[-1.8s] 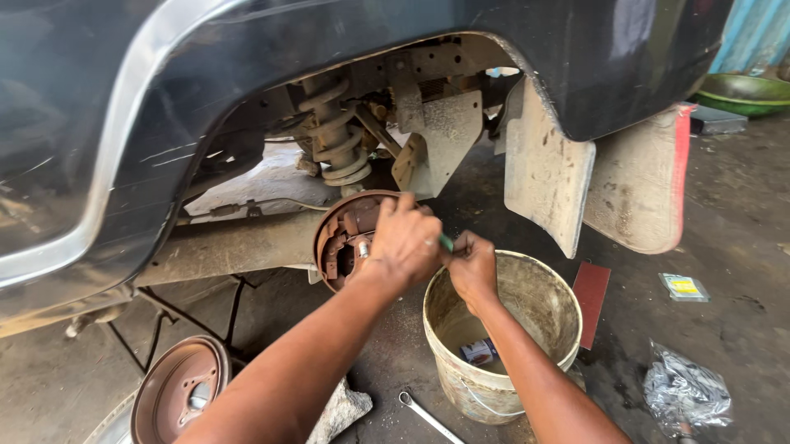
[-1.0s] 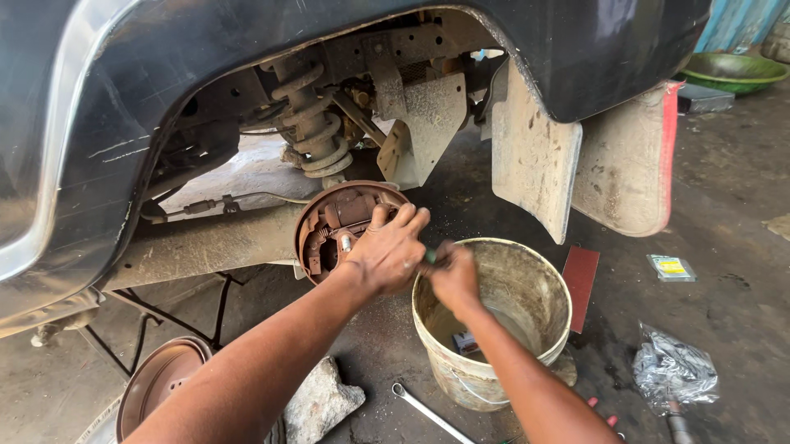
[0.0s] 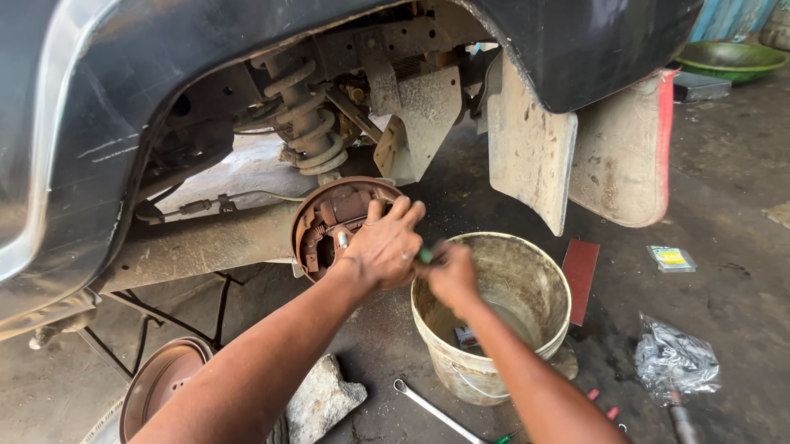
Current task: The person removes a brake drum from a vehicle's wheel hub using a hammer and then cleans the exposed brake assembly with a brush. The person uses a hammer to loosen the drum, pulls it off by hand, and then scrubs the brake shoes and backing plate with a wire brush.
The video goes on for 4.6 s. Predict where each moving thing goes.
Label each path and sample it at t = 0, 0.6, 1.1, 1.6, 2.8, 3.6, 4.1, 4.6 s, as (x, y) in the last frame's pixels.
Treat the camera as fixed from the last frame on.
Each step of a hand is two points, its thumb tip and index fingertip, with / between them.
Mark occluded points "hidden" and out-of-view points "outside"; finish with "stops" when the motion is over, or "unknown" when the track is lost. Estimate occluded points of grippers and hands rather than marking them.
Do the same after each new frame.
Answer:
small folded piece of red sandpaper with green backing: (425, 255) (423, 264) (432, 243) (425, 266) (421, 266) (435, 200) (418, 204) (398, 209)
left hand: (416, 274)/(404, 254) (413, 271)/(407, 254) (415, 264)/(406, 253) (409, 265)/(405, 252) (408, 257)/(403, 250) (423, 220)/(411, 206) (393, 186)/(373, 175) (369, 171)/(345, 159)
right hand: (413, 269)/(421, 264) (411, 278)/(414, 271) (421, 256)/(431, 254) (405, 284)/(414, 271) (418, 274)/(423, 264) (436, 209)/(441, 200) (409, 213)/(408, 199) (420, 221)/(401, 205)

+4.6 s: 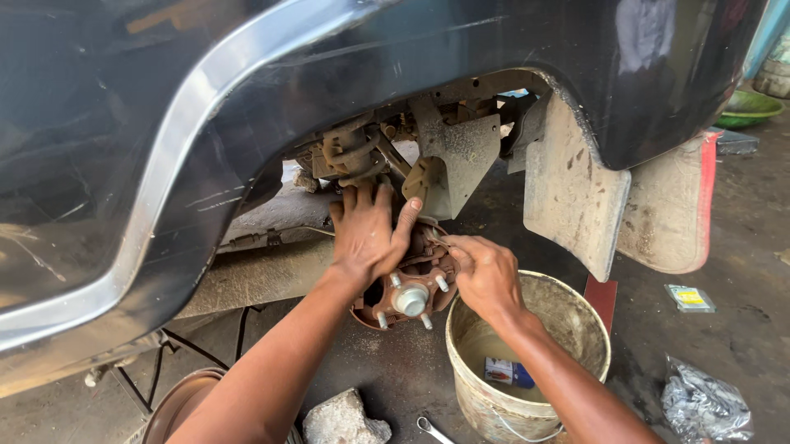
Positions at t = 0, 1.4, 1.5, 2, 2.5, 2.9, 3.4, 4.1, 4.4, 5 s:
small folded piece of red sandpaper with green backing: (438, 241) (423, 224) (421, 230) (432, 236) (501, 255) (498, 240) (452, 223) (434, 230) (435, 228) (429, 246)
left hand: (418, 205)/(387, 190) (404, 196)/(393, 197) (404, 196)/(394, 200) (406, 200)/(392, 206) (410, 200)/(395, 200) (410, 201)/(394, 205) (409, 203)/(392, 205) (409, 202)/(392, 203) (410, 204)/(393, 204) (410, 207)/(382, 192)
right hand: (459, 252)/(441, 236) (454, 251)/(428, 227) (454, 247)/(427, 224) (461, 257)/(443, 234) (516, 240)/(499, 226) (495, 244)/(499, 225) (440, 230)/(448, 216) (458, 248)/(445, 233) (458, 244)/(445, 231) (451, 254)/(434, 224)

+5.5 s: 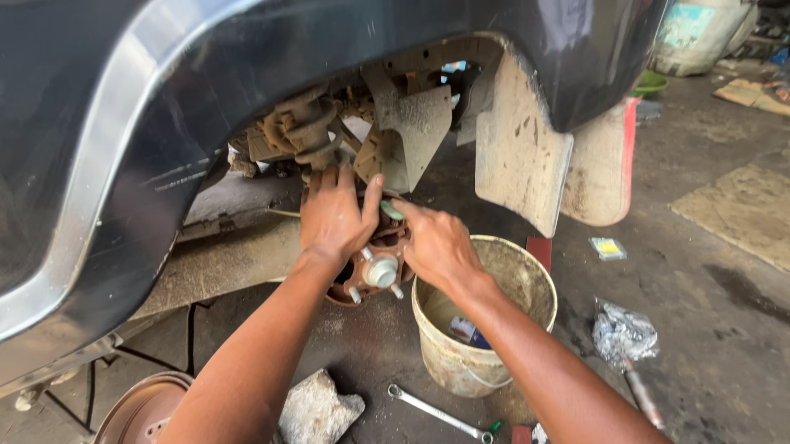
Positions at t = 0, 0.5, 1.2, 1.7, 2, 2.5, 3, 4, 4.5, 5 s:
small folded piece of red sandpaper with green backing: (391, 210) (423, 236) (421, 237) (416, 271) (414, 275) (422, 260) (425, 236) (413, 272) (424, 246) (429, 236)
right hand: (415, 239)/(398, 201) (431, 241)/(421, 213) (428, 248)/(420, 228) (424, 273)/(413, 259) (416, 268)/(410, 257) (426, 254)/(420, 246) (430, 251)/(423, 243) (420, 264)/(413, 260) (421, 259)/(415, 254) (427, 252)/(425, 264)

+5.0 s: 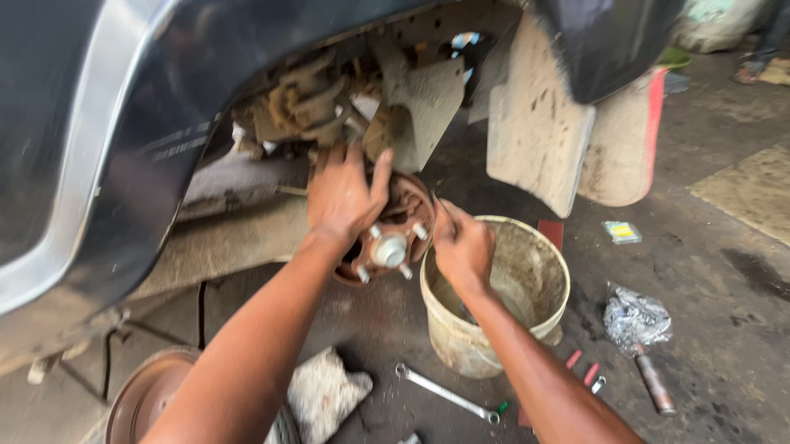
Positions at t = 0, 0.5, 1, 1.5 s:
small folded piece of red sandpaper with green backing: (441, 216) (432, 240) (424, 259) (424, 261)
right hand: (439, 233)/(437, 245) (430, 244)/(426, 236) (426, 247)/(421, 253) (430, 257)/(424, 253)

